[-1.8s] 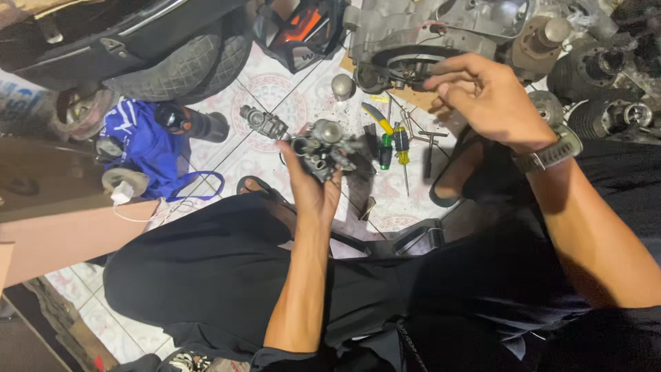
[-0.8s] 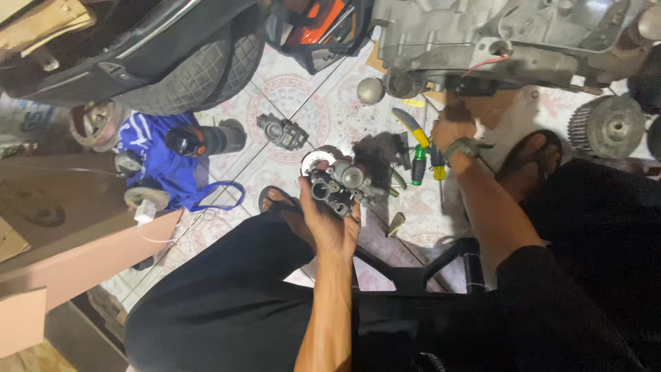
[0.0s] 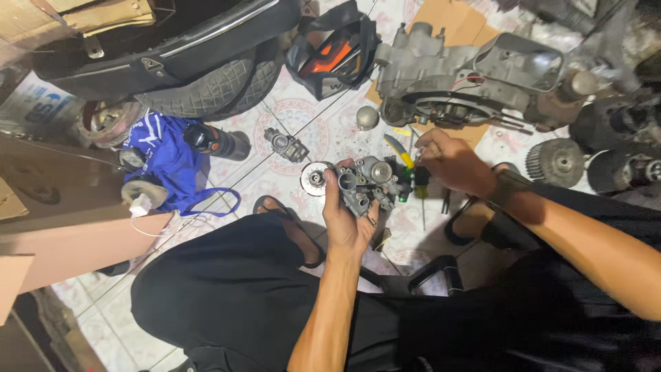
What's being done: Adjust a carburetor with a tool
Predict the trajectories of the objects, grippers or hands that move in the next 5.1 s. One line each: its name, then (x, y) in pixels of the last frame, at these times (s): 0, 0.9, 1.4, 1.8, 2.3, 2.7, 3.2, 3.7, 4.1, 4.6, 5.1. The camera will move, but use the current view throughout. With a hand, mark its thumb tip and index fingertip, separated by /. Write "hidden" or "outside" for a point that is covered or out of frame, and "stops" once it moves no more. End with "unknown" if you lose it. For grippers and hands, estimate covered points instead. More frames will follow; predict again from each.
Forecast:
grey metal carburetor: (367, 185) (379, 193) (378, 194) (378, 194) (377, 192) (377, 192) (367, 192) (370, 193) (385, 200) (391, 198) (388, 204)
silver hex key: (415, 138) (429, 200) (419, 202) (419, 201) (421, 200) (419, 201) (409, 197) (416, 198) (428, 193) (411, 178) (405, 199)
left hand: (328, 175)/(350, 163) (336, 182)/(367, 168) (336, 179)/(363, 166) (336, 180)/(362, 167) (336, 179)/(360, 165) (334, 180)/(357, 166) (325, 184)/(355, 175) (332, 178)/(362, 179) (346, 177)/(376, 179) (356, 175)/(381, 176) (358, 176)/(384, 176)
right hand: (425, 154)/(423, 145) (441, 196)/(423, 195) (433, 197)/(422, 198) (433, 198)/(417, 198) (436, 196)/(419, 199) (436, 199)/(416, 196) (426, 199)/(410, 189) (439, 204)/(428, 204) (431, 171)/(438, 170) (418, 183)/(400, 169) (417, 202)/(407, 200)

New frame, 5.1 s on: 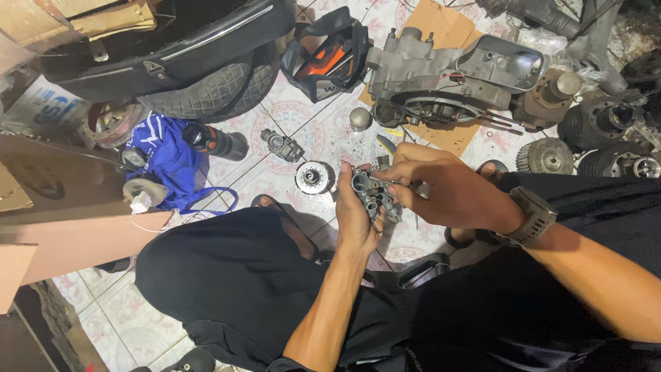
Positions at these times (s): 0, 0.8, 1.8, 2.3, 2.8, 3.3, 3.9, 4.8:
grey metal carburetor: (374, 194) (374, 185) (383, 191) (380, 189) (380, 192) (379, 198) (386, 199) (395, 196)
silver hex key: (380, 181) (390, 170) (416, 164) (390, 170) (388, 168) (380, 171) (394, 174) (389, 163)
left hand: (344, 166)/(371, 168) (338, 160)/(361, 163) (348, 164)/(377, 165) (344, 163)/(370, 165) (345, 168)/(376, 175) (350, 164)/(382, 176) (360, 174)/(387, 188) (364, 170)/(378, 182)
right hand: (394, 185)/(385, 184) (403, 173)/(395, 174) (403, 164)/(391, 164) (396, 167)/(395, 174) (402, 161)/(388, 168) (414, 166)/(389, 175) (410, 164)/(396, 163) (400, 141)/(393, 147)

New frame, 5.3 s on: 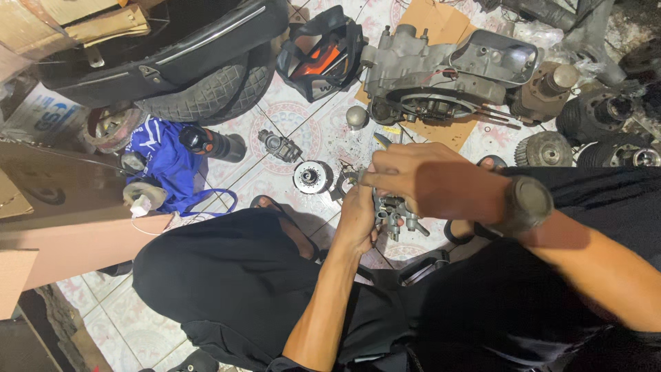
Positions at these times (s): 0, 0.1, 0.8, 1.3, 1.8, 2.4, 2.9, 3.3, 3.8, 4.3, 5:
grey metal carburetor: (390, 210) (390, 206) (392, 205) (382, 192) (381, 190) (379, 190) (379, 190) (385, 196) (380, 191) (378, 191) (374, 191)
silver hex key: (357, 176) (362, 179) (361, 189) (401, 129) (390, 162) (398, 163) (393, 159) (387, 167) (383, 160) (397, 150) (386, 173)
left hand: (371, 167)/(386, 192) (369, 166)/(388, 183) (367, 166)/(389, 192) (350, 158)/(379, 170) (348, 157)/(375, 168) (345, 159)/(376, 170) (346, 169)/(375, 178) (358, 174)/(385, 186) (345, 177)/(372, 182) (343, 168)/(372, 170) (341, 167)/(372, 171)
right hand: (383, 184)/(377, 183) (387, 182)/(378, 180) (406, 184)/(377, 188) (410, 142)/(391, 133) (410, 155)/(394, 158) (394, 171)/(365, 151) (380, 161)/(371, 162) (386, 161)/(375, 172) (382, 139)/(372, 157) (388, 150)/(375, 146) (383, 186)/(364, 154)

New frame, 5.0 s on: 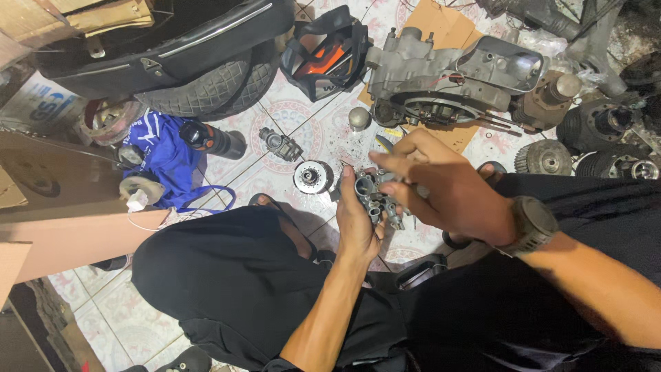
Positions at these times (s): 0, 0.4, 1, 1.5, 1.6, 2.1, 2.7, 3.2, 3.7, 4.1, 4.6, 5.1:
grey metal carburetor: (378, 194) (378, 193) (378, 193) (390, 201) (395, 204) (387, 198) (385, 201) (379, 195) (386, 198) stops
silver hex key: (393, 178) (392, 163) (383, 166) (397, 169) (399, 167) (407, 156) (391, 177) (390, 162) (393, 160) (406, 154) (403, 150) (389, 170)
left hand: (346, 169)/(376, 174) (343, 167)/(373, 172) (342, 170)/(371, 175) (360, 170)/(391, 183) (363, 180)/(391, 193) (356, 175)/(388, 188) (357, 176)/(389, 192) (348, 174)/(378, 184) (351, 176)/(385, 188) (353, 178)/(382, 188) (350, 173)/(381, 182) (355, 178)/(383, 190)
right hand: (390, 191)/(372, 157) (385, 176)/(392, 158) (398, 168)/(387, 166) (402, 147)/(386, 174) (401, 145)/(386, 181) (397, 160)/(381, 152) (387, 183)/(378, 170) (388, 166)/(383, 149) (403, 144)/(377, 158) (392, 161)/(380, 167) (392, 155)/(388, 142) (406, 173)/(385, 173)

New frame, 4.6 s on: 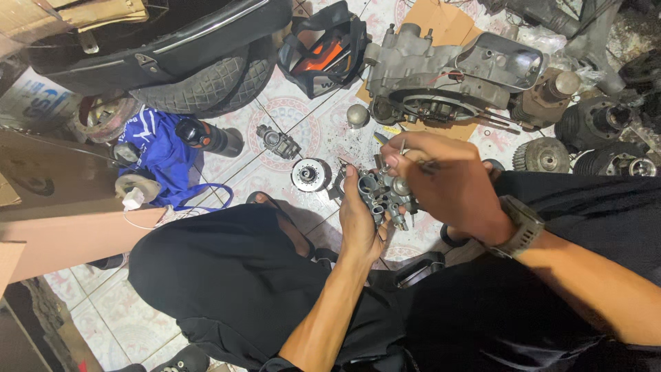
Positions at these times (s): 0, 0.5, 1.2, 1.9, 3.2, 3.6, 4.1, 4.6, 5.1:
silver hex key: (402, 148) (388, 168) (391, 160) (412, 160) (402, 166) (400, 158) stops
left hand: (349, 171)/(379, 180) (353, 176)/(381, 188) (345, 170)/(378, 178) (351, 174)/(380, 184) (352, 172)/(382, 182) (355, 170)/(387, 179) (357, 170)/(395, 175) (354, 178)/(393, 182) (354, 178)/(385, 195)
right hand: (391, 153)/(387, 140) (405, 171)/(383, 171) (396, 162)/(380, 156) (390, 164)/(381, 165) (406, 167)/(380, 165) (391, 177)/(383, 162) (386, 170)/(385, 166) (388, 162)/(377, 173) (406, 168)/(373, 173)

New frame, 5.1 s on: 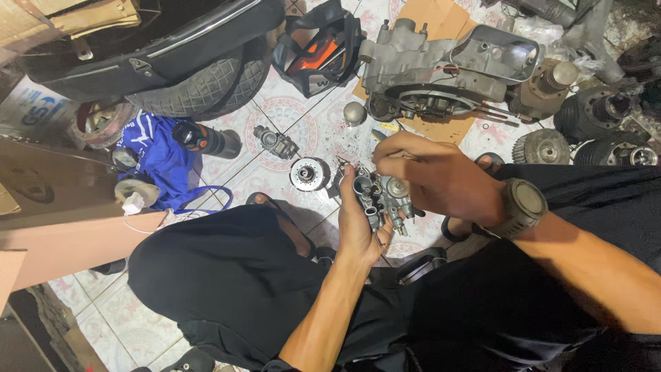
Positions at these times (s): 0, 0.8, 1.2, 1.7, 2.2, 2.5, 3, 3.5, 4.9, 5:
silver hex key: (398, 155) (391, 154) (386, 153) (393, 160) (385, 153) (389, 164) (394, 158) (379, 154) (408, 163) (407, 163)
left hand: (349, 177)/(382, 193) (350, 168)/(384, 176) (353, 177)/(386, 186) (350, 173)/(384, 181) (348, 172)/(386, 180) (347, 173)/(380, 182) (346, 165)/(382, 175) (346, 167)/(378, 179) stops
right hand: (400, 166)/(367, 172) (385, 160)/(380, 152) (383, 165)/(388, 162) (383, 160)/(373, 161) (378, 164)/(381, 167) (379, 163)/(368, 166) (381, 159)/(368, 167) (379, 164)/(372, 167) (387, 171)/(383, 172) (386, 165)/(381, 173)

